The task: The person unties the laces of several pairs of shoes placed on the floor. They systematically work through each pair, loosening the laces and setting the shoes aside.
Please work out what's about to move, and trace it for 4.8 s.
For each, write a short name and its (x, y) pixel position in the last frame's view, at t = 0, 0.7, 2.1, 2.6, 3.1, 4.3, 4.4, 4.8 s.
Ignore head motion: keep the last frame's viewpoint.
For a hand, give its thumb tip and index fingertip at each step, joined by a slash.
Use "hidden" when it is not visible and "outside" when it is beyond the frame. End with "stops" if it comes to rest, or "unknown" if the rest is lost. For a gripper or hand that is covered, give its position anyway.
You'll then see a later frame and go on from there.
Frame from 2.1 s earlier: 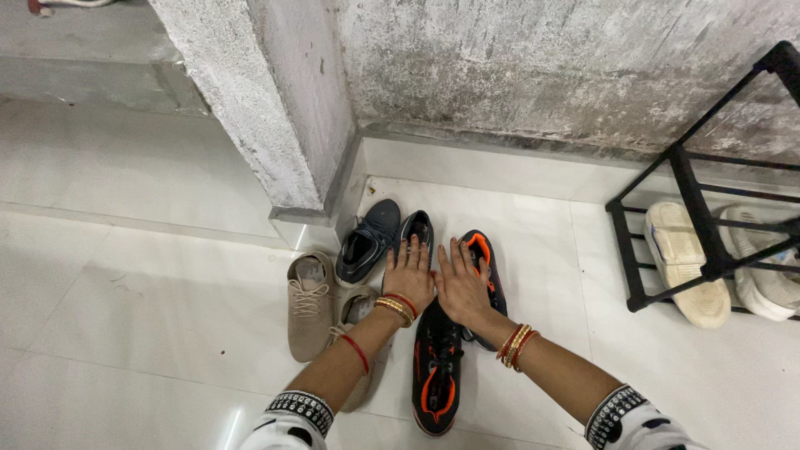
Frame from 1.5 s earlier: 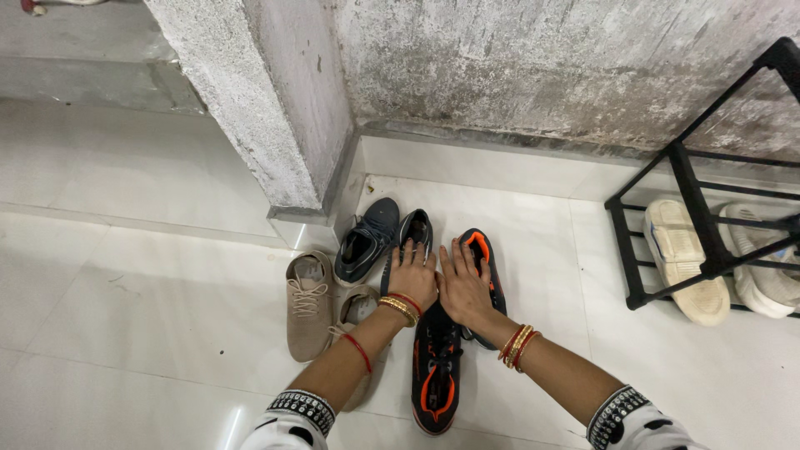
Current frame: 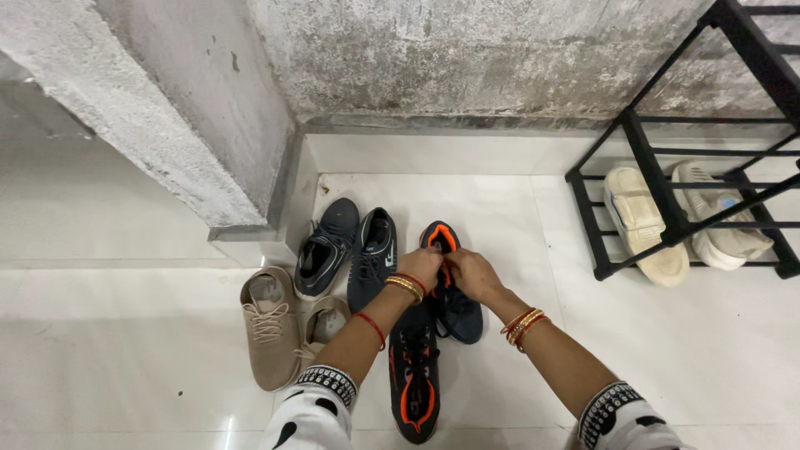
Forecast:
black shoelace: (450, 292) (461, 298) (479, 286) (481, 287) (496, 298) (463, 303) (459, 303) (469, 295)
left hand: (429, 271)/(435, 264) (435, 278)/(444, 276) (441, 306)/(451, 284) (447, 305)/(452, 298) (439, 307)/(451, 296) (446, 291)/(450, 291) (438, 292)/(440, 294) (451, 293)/(463, 267)
right hand: (454, 266)/(448, 263) (472, 302)/(466, 295) (496, 285)/(489, 285) (483, 278)/(484, 278) (451, 301)/(469, 303) (476, 265)/(468, 281) (478, 276)/(473, 295) (482, 279)/(473, 277)

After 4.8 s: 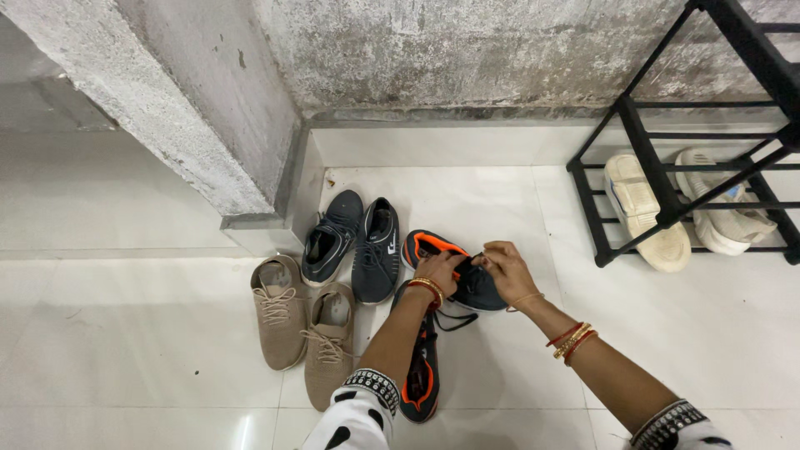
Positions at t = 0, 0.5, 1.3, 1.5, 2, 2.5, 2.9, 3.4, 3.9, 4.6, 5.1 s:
black shoelace: (470, 278) (476, 322) (469, 330) (469, 330) (458, 316) (470, 285) (456, 324) (469, 292) (460, 326) stops
left hand: (454, 278)/(465, 254) (451, 280)/(457, 270) (444, 278)/(451, 273) (445, 277)/(450, 275) (443, 277)/(445, 274) (438, 277)/(443, 278) (438, 280)/(442, 278) (440, 295)/(445, 286) (445, 285)/(449, 284) (439, 279)/(463, 264) (446, 278)/(460, 264)
right hand: (483, 262)/(475, 261) (476, 283)/(476, 284) (475, 282)/(463, 278) (463, 283)/(463, 282) (483, 266)/(471, 254) (507, 252)/(510, 251) (453, 287)/(452, 279) (493, 269)/(506, 274) (460, 284)/(471, 290) (460, 274)/(466, 288) (451, 284)/(457, 300)

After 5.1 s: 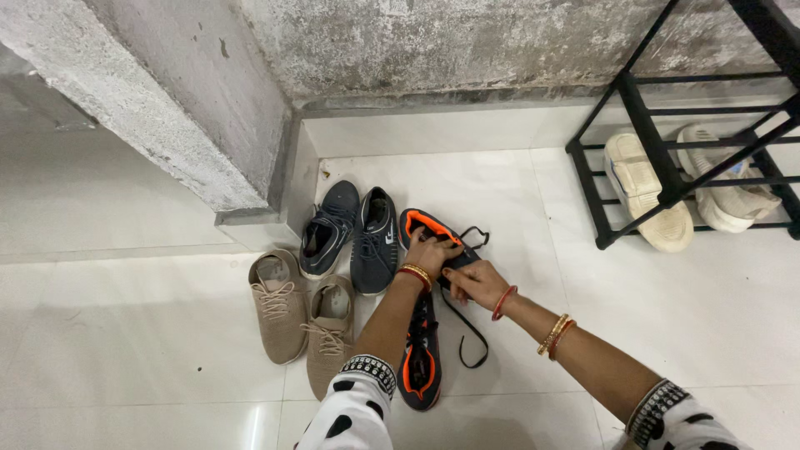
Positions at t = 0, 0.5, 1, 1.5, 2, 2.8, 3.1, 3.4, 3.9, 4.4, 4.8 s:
black shoelace: (458, 309) (465, 319) (468, 322) (466, 323) (464, 340) (466, 331) (465, 331) (467, 261) (455, 317) (484, 260) (467, 267)
left hand: (446, 265)/(459, 249) (436, 263)/(461, 254) (433, 266)/(457, 253) (431, 262)/(455, 251) (429, 258)/(455, 246) (428, 265)/(443, 252) (434, 259)/(441, 258) (430, 260)/(433, 265) stops
right hand: (450, 270)/(457, 286) (469, 322)/(480, 322) (451, 279)/(451, 277) (455, 266)/(468, 273) (455, 324)/(460, 323) (454, 273)/(452, 270) (454, 271)/(450, 267) (487, 251)/(487, 245) (458, 272)/(454, 249) (523, 258)/(523, 252) (467, 268)/(469, 262)

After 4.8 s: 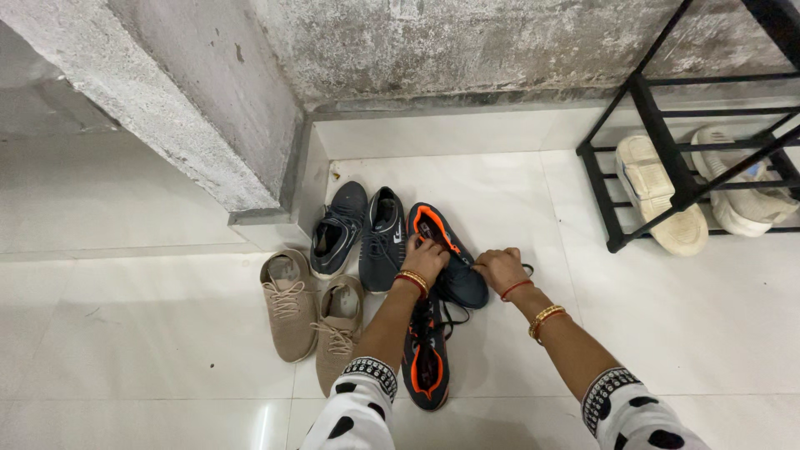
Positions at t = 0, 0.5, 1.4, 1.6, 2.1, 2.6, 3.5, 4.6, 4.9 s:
black and orange sneaker: (450, 256) (450, 255) (451, 253) (451, 253) (451, 252) (452, 253) (453, 252) (521, 205) (527, 206)
black shoelace: (475, 267) (486, 261) (514, 254) (519, 260) (505, 253) (515, 260) (559, 275) stops
left hand: (438, 261)/(442, 262) (438, 260)/(444, 262) (439, 262)/(444, 264) (438, 263)/(443, 265) (440, 262)/(445, 265) (439, 263)/(445, 266) (434, 279)/(431, 237) (437, 340)/(439, 295) (440, 338)/(451, 312)
right hand: (476, 269)/(477, 263) (496, 269)/(495, 248) (484, 272)/(478, 253) (475, 264)/(479, 260) (502, 265)/(505, 247) (532, 254)/(536, 258) (498, 263)/(515, 243) (495, 232)/(502, 216) (455, 283)/(427, 273)

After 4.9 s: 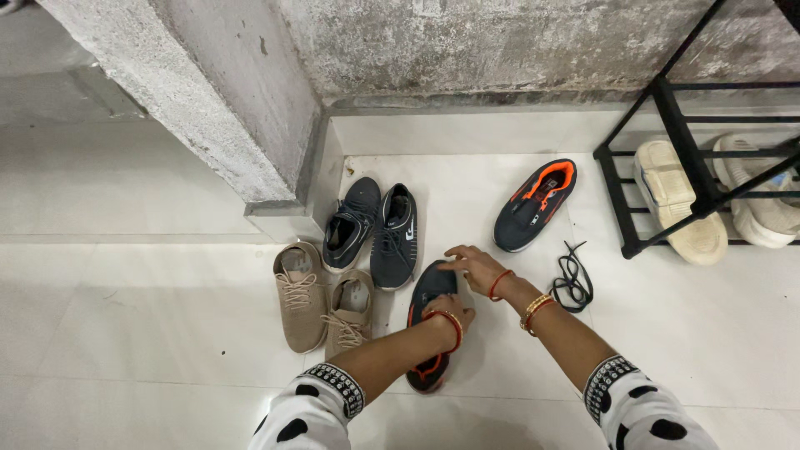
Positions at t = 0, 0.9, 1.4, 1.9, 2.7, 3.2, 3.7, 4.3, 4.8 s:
black and orange sneaker: (432, 325) (470, 268) (478, 271) (465, 267) (465, 267) (465, 267) (465, 267) (467, 272) (466, 274)
left hand: (451, 332)/(463, 307) (453, 270)/(446, 266) (472, 257)/(478, 256) (459, 251)/(454, 238) (499, 280)/(492, 279) (475, 272)/(476, 268) (462, 249)/(467, 244) (435, 203)/(437, 203) (464, 263)/(464, 254)
right hand: (469, 279)/(440, 267) (498, 279)/(492, 266) (485, 291)/(491, 259) (488, 265)/(488, 254) (483, 250)/(474, 250) (482, 263)/(480, 266) (488, 254)/(481, 241) (519, 227)/(519, 220) (477, 265)/(469, 247)

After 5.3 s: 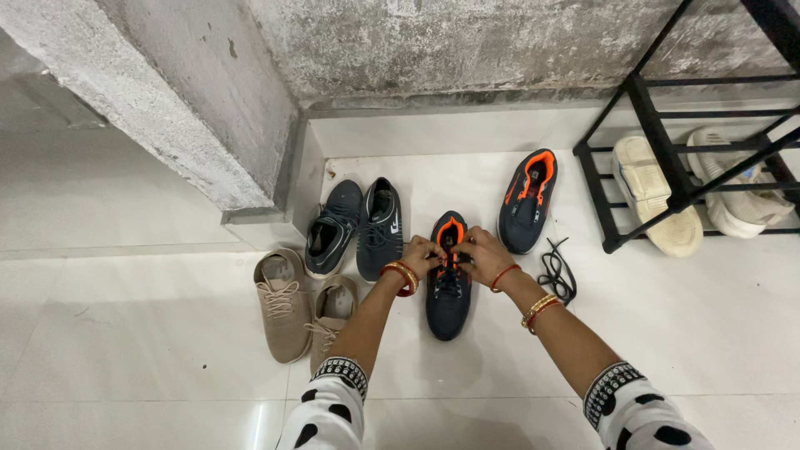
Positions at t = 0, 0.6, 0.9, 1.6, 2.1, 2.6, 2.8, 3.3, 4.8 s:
black and orange sneaker: (449, 275) (452, 275) (451, 270) (451, 268) (452, 268) (463, 275) (463, 274) (464, 275) (469, 283)
black shoelace: (448, 273) (454, 269) (455, 270) (462, 265) (457, 269) (471, 279) stops
left hand: (442, 262)/(444, 257) (461, 272)/(451, 251) (450, 269)/(448, 251) (456, 264)/(449, 249) (447, 266)/(448, 246) (459, 274)/(459, 255) (458, 273)/(458, 256) (461, 276)/(463, 258) (471, 253)/(478, 253)
right hand: (462, 268)/(455, 251) (456, 252)/(454, 250) (446, 263)/(448, 269) (469, 250)/(470, 250) (458, 261)/(458, 257) (474, 278)/(485, 277) (459, 260)/(477, 268) (474, 270)/(477, 272) (489, 265)/(485, 263)

